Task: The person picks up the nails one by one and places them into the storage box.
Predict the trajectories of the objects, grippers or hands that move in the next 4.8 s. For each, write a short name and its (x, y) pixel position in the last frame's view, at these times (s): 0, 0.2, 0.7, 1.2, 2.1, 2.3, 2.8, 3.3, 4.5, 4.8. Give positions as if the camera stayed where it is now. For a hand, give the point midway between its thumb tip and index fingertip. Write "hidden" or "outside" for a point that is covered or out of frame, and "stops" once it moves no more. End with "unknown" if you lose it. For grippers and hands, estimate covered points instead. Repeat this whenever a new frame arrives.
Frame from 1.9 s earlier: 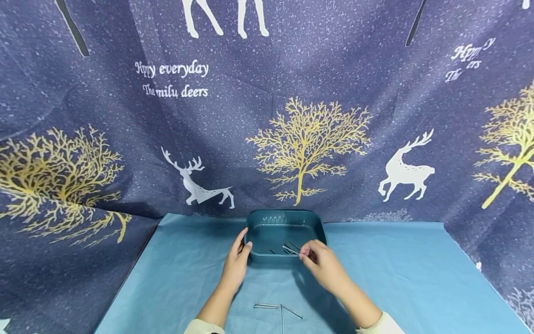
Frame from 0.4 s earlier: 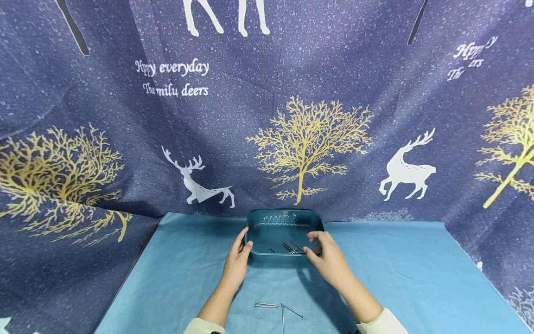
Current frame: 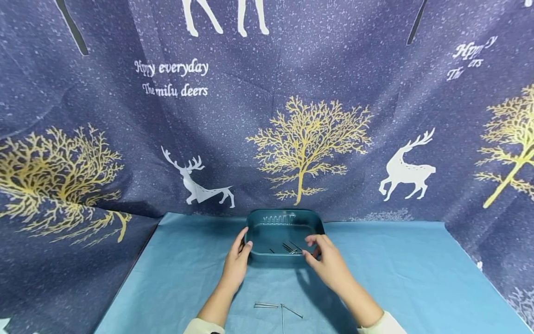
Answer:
silver metal nail: (292, 311) (292, 311) (292, 311) (292, 311) (292, 311) (290, 309) (290, 310) (290, 308) (293, 272) (296, 261)
right hand: (303, 249) (302, 252) (298, 271) (294, 292) (291, 310) (292, 312) (293, 313) (293, 311) (296, 279) (298, 268)

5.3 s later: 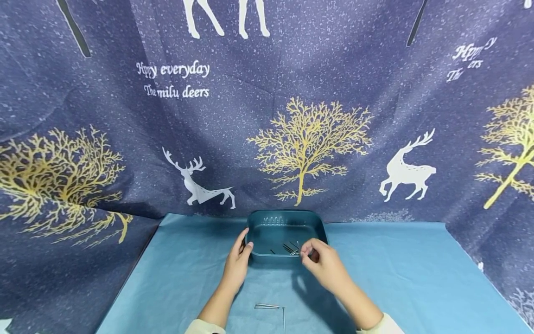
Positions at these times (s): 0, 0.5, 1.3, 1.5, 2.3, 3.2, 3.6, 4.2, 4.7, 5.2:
right hand: (301, 256) (306, 244) (307, 234) (307, 234) (302, 243) (285, 274) (280, 284) (274, 296) (271, 304) (271, 309)

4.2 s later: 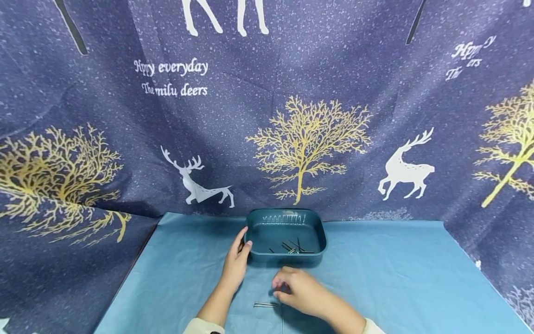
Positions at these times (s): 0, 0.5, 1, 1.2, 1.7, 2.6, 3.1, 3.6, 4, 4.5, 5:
silver metal nail: (266, 303) (266, 303) (265, 303) (265, 304) (265, 306) (265, 300) (267, 286) (274, 270) (283, 255) (294, 242) (300, 236)
right hand: (273, 295) (270, 302) (270, 308) (270, 309) (270, 309) (269, 303) (272, 294) (278, 278) (284, 262) (295, 250) (302, 242)

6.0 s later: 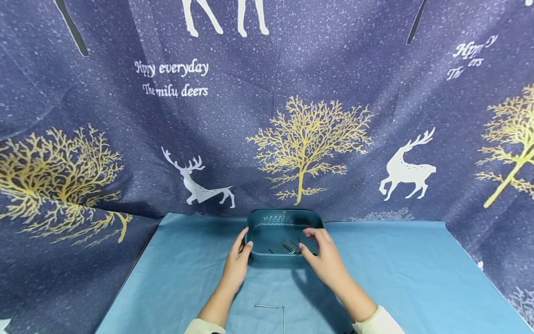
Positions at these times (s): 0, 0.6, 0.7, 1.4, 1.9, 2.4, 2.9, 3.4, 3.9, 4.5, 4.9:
silver metal nail: (266, 306) (266, 306) (266, 306) (266, 306) (266, 306) (266, 306) (266, 306) (265, 306) (265, 305) (266, 298) (269, 284)
right hand: (301, 240) (290, 253) (288, 256) (278, 281) (272, 294) (268, 302) (268, 307) (269, 309) (269, 308) (271, 299) (273, 293)

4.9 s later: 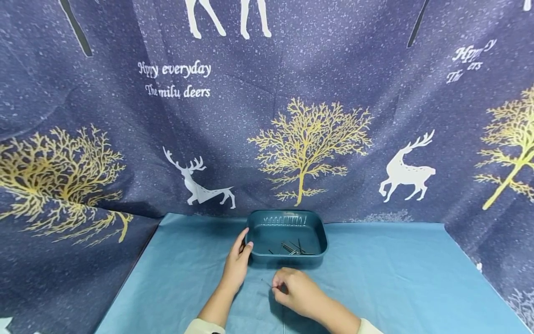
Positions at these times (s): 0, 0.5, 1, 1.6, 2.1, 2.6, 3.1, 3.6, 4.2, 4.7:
silver metal nail: (270, 285) (278, 269) (289, 251) (299, 237) hidden hidden hidden hidden hidden hidden
right hand: (273, 294) (281, 275) (290, 258) (299, 243) (301, 233) (301, 238) (293, 254) (287, 275) (282, 295) (278, 307)

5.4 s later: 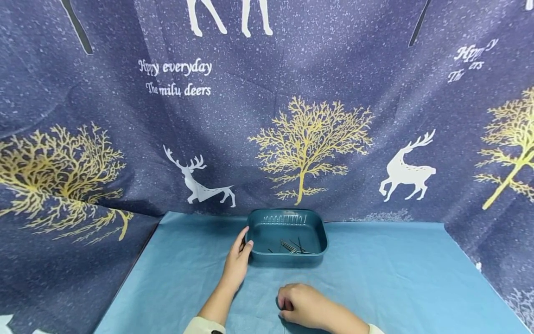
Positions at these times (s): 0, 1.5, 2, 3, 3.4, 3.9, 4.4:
silver metal nail: (285, 323) (282, 306) (284, 288) (293, 257) (297, 247) (305, 234) (307, 229)
right hand: (279, 315) (280, 307) (282, 290) (289, 259) (295, 247) (303, 233) (305, 229)

